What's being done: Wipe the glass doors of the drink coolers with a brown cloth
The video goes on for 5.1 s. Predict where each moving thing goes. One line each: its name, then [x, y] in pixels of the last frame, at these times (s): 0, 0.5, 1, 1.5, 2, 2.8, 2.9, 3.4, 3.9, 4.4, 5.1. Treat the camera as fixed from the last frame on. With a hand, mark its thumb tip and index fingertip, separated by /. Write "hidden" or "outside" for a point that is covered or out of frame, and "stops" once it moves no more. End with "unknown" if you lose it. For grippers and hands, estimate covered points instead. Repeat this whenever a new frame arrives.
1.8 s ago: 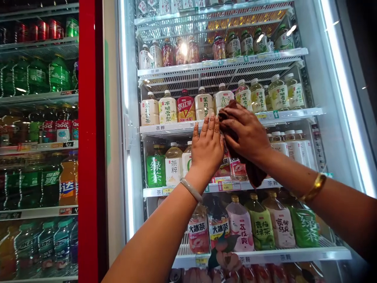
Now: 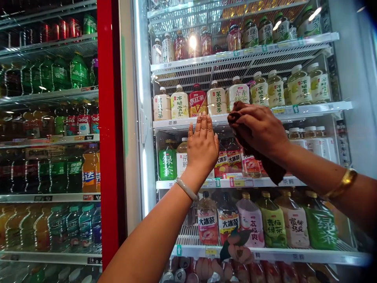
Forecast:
brown cloth: [250, 145] [243, 148] [226, 151] [218, 153] [212, 158] [209, 150] [201, 150] [191, 159] [182, 163] [175, 163] [190, 161]
left hand: [214, 135]/[209, 117] [213, 136]/[209, 118] [204, 136]/[200, 117] [202, 139]/[199, 121] [191, 141]/[186, 122] [186, 142]/[185, 125] [182, 141]/[179, 124] [170, 144]/[167, 126] [162, 148]/[159, 131] [155, 152]/[149, 133] [160, 146]/[158, 127]
right hand: [234, 127]/[231, 125] [228, 140]/[220, 139] [214, 134]/[209, 130] [205, 133]/[199, 130] [199, 142]/[194, 139] [193, 133]/[191, 131] [186, 131]/[184, 129] [176, 141]/[174, 137] [166, 146]/[162, 143] [157, 148]/[153, 143] [169, 147]/[167, 146]

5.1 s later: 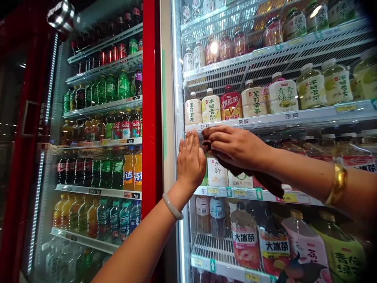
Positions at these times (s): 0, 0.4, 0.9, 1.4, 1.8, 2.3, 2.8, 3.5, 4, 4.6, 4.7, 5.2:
brown cloth: [236, 165] [222, 166] [224, 183] [222, 191] [225, 193] [237, 195] [255, 193] [296, 209] [338, 226] [329, 198] [321, 205] [345, 215]
left hand: [200, 148]/[197, 129] [199, 149]/[195, 131] [197, 165]/[193, 145] [199, 174]/[196, 153] [203, 177]/[202, 157] [208, 183]/[209, 164] [218, 187]/[219, 168] [245, 188]/[250, 166] [262, 194]/[266, 170] [275, 190]/[275, 166] [281, 191]/[280, 166] [307, 202]/[302, 175]
right hand: [212, 149]/[207, 148] [204, 147]/[199, 146] [205, 167]/[200, 165] [205, 173]/[201, 169] [210, 175]/[205, 171] [222, 184]/[216, 179] [241, 180]/[233, 175] [268, 191]/[259, 189] [299, 199]/[292, 197] [304, 183]/[304, 179] [301, 190]/[300, 187] [329, 198]/[330, 192]

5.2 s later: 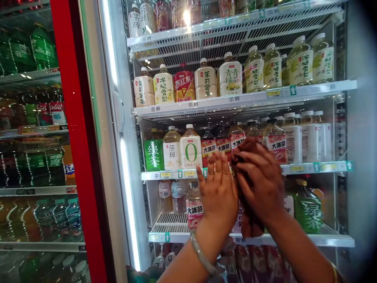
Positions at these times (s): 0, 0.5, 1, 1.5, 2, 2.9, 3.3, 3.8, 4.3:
brown cloth: [247, 184] [256, 189] [270, 196] [279, 210] [291, 215] [318, 216] [334, 218] [342, 220] [360, 220]
left hand: [229, 177]/[224, 155] [238, 188]/[234, 167] [247, 198]/[244, 177] [261, 210]/[259, 188] [271, 213]/[267, 191] [300, 226]/[293, 202] [305, 225]/[297, 200] [321, 228]/[312, 202] [340, 232]/[321, 201]
right hand: [242, 172]/[241, 168] [252, 181]/[249, 176] [267, 192]/[264, 186] [275, 203]/[273, 195] [281, 208]/[280, 205] [306, 215]/[305, 209] [323, 211]/[326, 204] [329, 215]/[329, 208] [346, 218]/[345, 207]

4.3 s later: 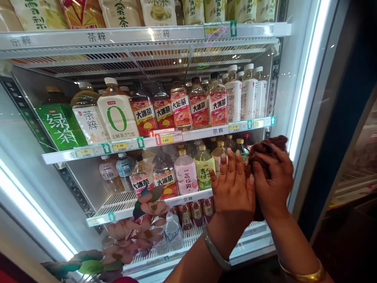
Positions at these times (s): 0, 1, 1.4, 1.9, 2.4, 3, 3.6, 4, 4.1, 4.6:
brown cloth: [263, 164] [271, 163] [276, 169] [275, 175] [265, 186] [231, 189] [215, 195] [194, 204] [195, 202] [190, 196]
left hand: [248, 176]/[237, 153] [253, 179]/[252, 158] [254, 176]/[250, 155] [256, 185]/[253, 165] [241, 195]/[238, 175] [220, 201]/[216, 183] [204, 204]/[202, 186] [184, 210]/[180, 191] [184, 211]/[181, 191] [160, 216]/[155, 197]
right hand: [255, 164]/[255, 156] [263, 163]/[262, 155] [273, 166]/[274, 157] [266, 176]/[272, 164] [255, 185]/[265, 171] [226, 199]/[225, 187] [206, 201]/[204, 193] [190, 205]/[185, 198] [190, 201]/[184, 196] [186, 198]/[183, 190]

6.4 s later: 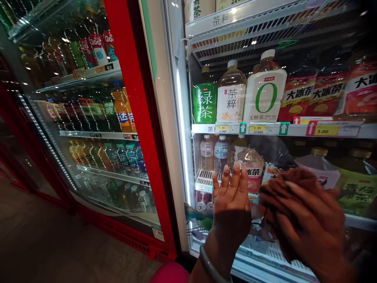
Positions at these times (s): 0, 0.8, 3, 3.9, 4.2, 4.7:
brown cloth: [285, 204] [233, 203] [301, 225] [346, 235] [366, 229] outside
left hand: [238, 191]/[245, 170] [207, 186]/[207, 167] [262, 201]/[263, 184] [301, 216]/[303, 194] [328, 232]/[326, 207] [338, 231]/[334, 206]
right hand: [272, 200]/[271, 192] [228, 202]/[221, 194] [298, 219]/[296, 205] [330, 230]/[342, 222] [344, 231]/[351, 224] [355, 234]/[360, 226]

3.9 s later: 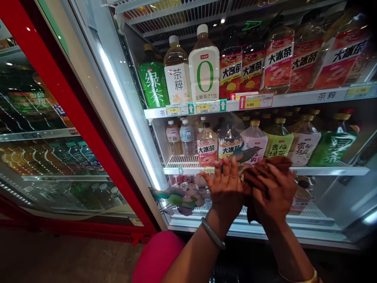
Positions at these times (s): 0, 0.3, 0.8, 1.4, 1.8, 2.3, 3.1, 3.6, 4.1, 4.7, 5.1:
brown cloth: [260, 182] [271, 175] [279, 177] [313, 176] [318, 180] [351, 177] outside [365, 168] outside outside outside
left hand: [237, 177]/[236, 160] [254, 184]/[252, 166] [259, 181]/[256, 164] [275, 179]/[280, 159] [295, 179]/[300, 158] [311, 179]/[320, 156] [347, 178]/[355, 152] [346, 172]/[352, 144] [374, 181]/[373, 149] [372, 176]/outside outside
right hand: [254, 182]/[257, 174] [261, 180]/[262, 174] [267, 181]/[267, 174] [302, 178]/[304, 166] [307, 180]/[307, 170] [344, 174]/[354, 160] [350, 174]/[365, 157] [343, 172]/[349, 160] [353, 173]/[355, 162] outside outside

